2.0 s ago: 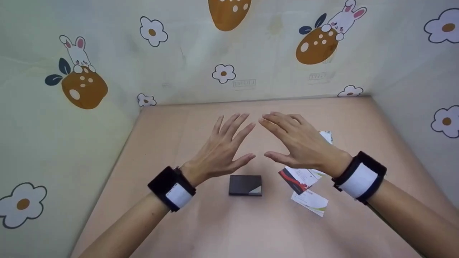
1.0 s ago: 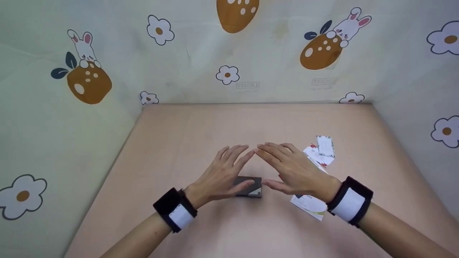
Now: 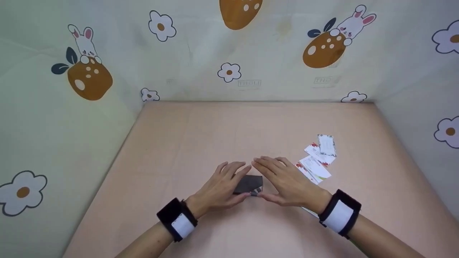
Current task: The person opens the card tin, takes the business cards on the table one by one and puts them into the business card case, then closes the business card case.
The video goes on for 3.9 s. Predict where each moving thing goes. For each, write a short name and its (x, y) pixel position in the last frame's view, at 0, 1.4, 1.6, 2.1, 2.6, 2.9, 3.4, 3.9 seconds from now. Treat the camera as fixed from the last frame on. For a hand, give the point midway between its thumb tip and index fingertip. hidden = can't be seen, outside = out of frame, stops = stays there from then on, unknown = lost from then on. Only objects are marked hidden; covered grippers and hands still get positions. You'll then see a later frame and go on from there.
left hand: (247, 183) (237, 189) stops
right hand: (252, 181) (247, 188) (246, 189) (246, 189) (250, 187) stops

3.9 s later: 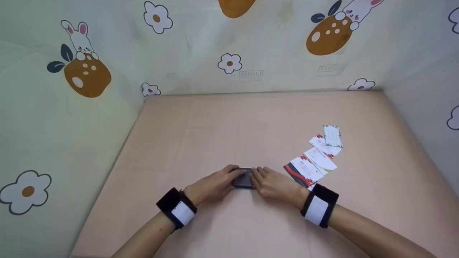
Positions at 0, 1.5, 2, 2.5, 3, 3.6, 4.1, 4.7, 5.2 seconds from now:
dark business card case with flip lid: (245, 178) (249, 179) (249, 176) (250, 172) stops
left hand: (237, 181) (234, 177) (234, 173) (231, 169) (235, 171) stops
right hand: (253, 183) (254, 176) (254, 168) (256, 159) (262, 162) (277, 169) (282, 172) (298, 175) (305, 175)

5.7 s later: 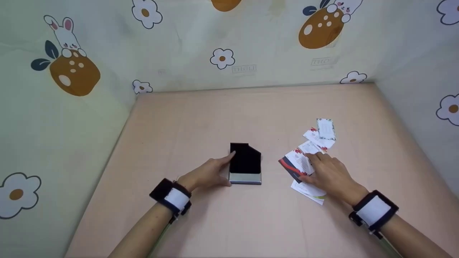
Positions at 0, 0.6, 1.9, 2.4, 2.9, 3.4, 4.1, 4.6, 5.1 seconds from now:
white business card with red flowers: (300, 162) (300, 161) (296, 161) (290, 157) (280, 158) (270, 159) (256, 161) (245, 161) (244, 162)
right hand: (300, 169) (303, 167) (300, 165) (295, 160) (285, 159) (275, 160) (260, 162) (250, 160) (247, 164)

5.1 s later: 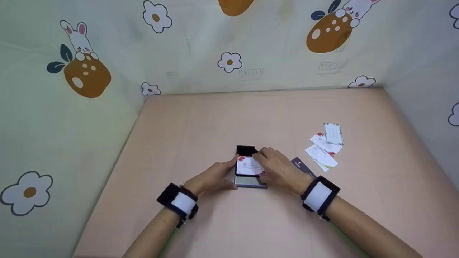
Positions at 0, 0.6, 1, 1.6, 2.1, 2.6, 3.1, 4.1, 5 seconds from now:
white business card with red flowers: (250, 166) (249, 166) (249, 167) (246, 170) (246, 174) (247, 173) stops
dark business card with red stripe: (302, 166) (302, 166) (302, 166) (302, 166) (302, 166) (302, 166) (302, 166) (292, 171) (296, 171)
right hand: (253, 167) (251, 169) (252, 170) (248, 177) (246, 186) (245, 189) (264, 173) (292, 174) (297, 173)

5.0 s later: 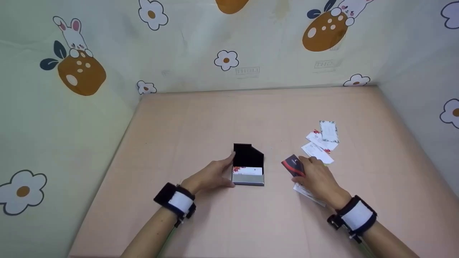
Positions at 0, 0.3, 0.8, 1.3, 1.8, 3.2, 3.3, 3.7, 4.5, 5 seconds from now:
dark business card with red stripe: (294, 166) (294, 166) (292, 168) (293, 167) (291, 166) (278, 168) (277, 168) (268, 166) (253, 165) (247, 164)
right hand: (294, 170) (294, 170) (293, 171) (294, 172) (292, 170) (277, 173) (276, 172) (266, 170) (252, 169) (246, 167)

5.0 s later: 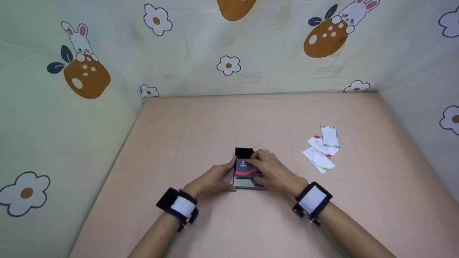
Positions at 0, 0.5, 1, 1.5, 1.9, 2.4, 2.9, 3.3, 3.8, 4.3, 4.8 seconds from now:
right hand: (247, 171) (246, 172) (246, 173) (246, 176) (245, 179) (242, 183) (255, 185) (263, 186) (282, 190) (294, 194) (304, 198)

